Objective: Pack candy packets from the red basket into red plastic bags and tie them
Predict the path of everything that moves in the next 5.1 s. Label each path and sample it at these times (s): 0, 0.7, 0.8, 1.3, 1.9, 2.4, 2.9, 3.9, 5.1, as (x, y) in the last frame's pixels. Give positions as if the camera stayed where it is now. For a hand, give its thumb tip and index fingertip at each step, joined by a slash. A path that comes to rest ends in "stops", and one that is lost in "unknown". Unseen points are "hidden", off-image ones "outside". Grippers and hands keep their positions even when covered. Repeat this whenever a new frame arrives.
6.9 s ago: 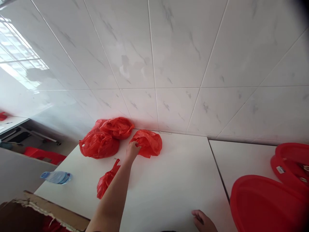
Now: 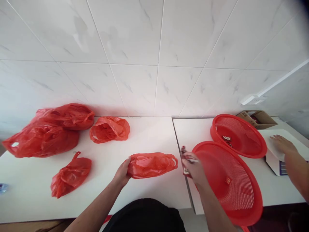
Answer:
red plastic bag: (152, 165) (151, 165) (151, 165) (151, 164) (148, 166) (149, 165) (138, 174) (143, 180) (149, 177)
small orange-red candy packet: (228, 181) (228, 181) (225, 178) (213, 164) hidden hidden hidden hidden hidden
left hand: (132, 157)/(134, 159) (135, 158)/(137, 159) (136, 159)/(137, 159) (136, 164)/(136, 159) (131, 168)/(131, 159) (120, 155)/(121, 149) (123, 162)/(128, 160) (136, 167)/(136, 170) (144, 191)/(150, 166)

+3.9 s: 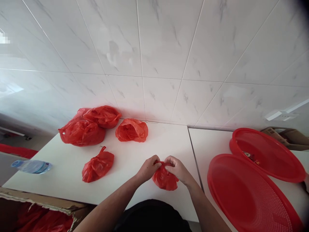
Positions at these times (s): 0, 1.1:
left hand: (159, 164)/(158, 166) (162, 190)/(168, 167)
right hand: (166, 165)/(165, 165) (182, 167)/(182, 164)

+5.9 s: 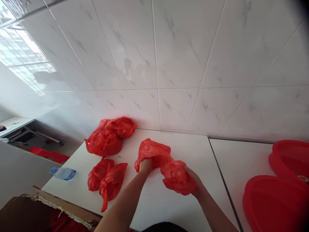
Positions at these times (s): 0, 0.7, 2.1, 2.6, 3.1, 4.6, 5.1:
red plastic bag: (179, 177) (192, 198) (185, 215) (181, 210) (185, 183) (188, 186) (184, 186)

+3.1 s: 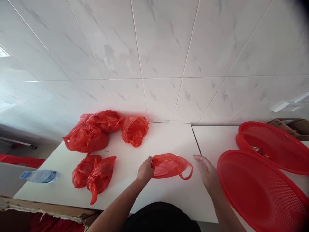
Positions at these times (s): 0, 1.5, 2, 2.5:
left hand: (151, 167)/(153, 163) (161, 174)/(166, 173) (154, 188)/(158, 187) (156, 165)/(164, 160)
right hand: (197, 162)/(194, 157) (174, 170)/(171, 165) (177, 160)/(178, 164) (174, 171)/(171, 164)

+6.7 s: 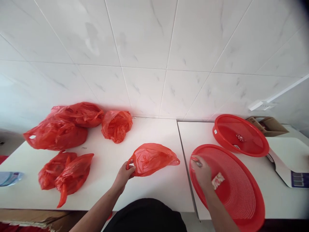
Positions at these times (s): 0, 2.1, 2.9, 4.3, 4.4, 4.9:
red plastic bag: (153, 159) (150, 161) (147, 162) (143, 173) stops
bunch of dark red candy packets: (197, 162) (145, 159) (142, 157) hidden hidden hidden
white and pink candy packet: (218, 180) hidden (140, 166) hidden hidden hidden
left hand: (137, 166)/(134, 162) (134, 168)/(133, 164) (130, 169)/(129, 163) (139, 170)/(142, 167) (137, 164)/(139, 168) (138, 162)/(138, 164)

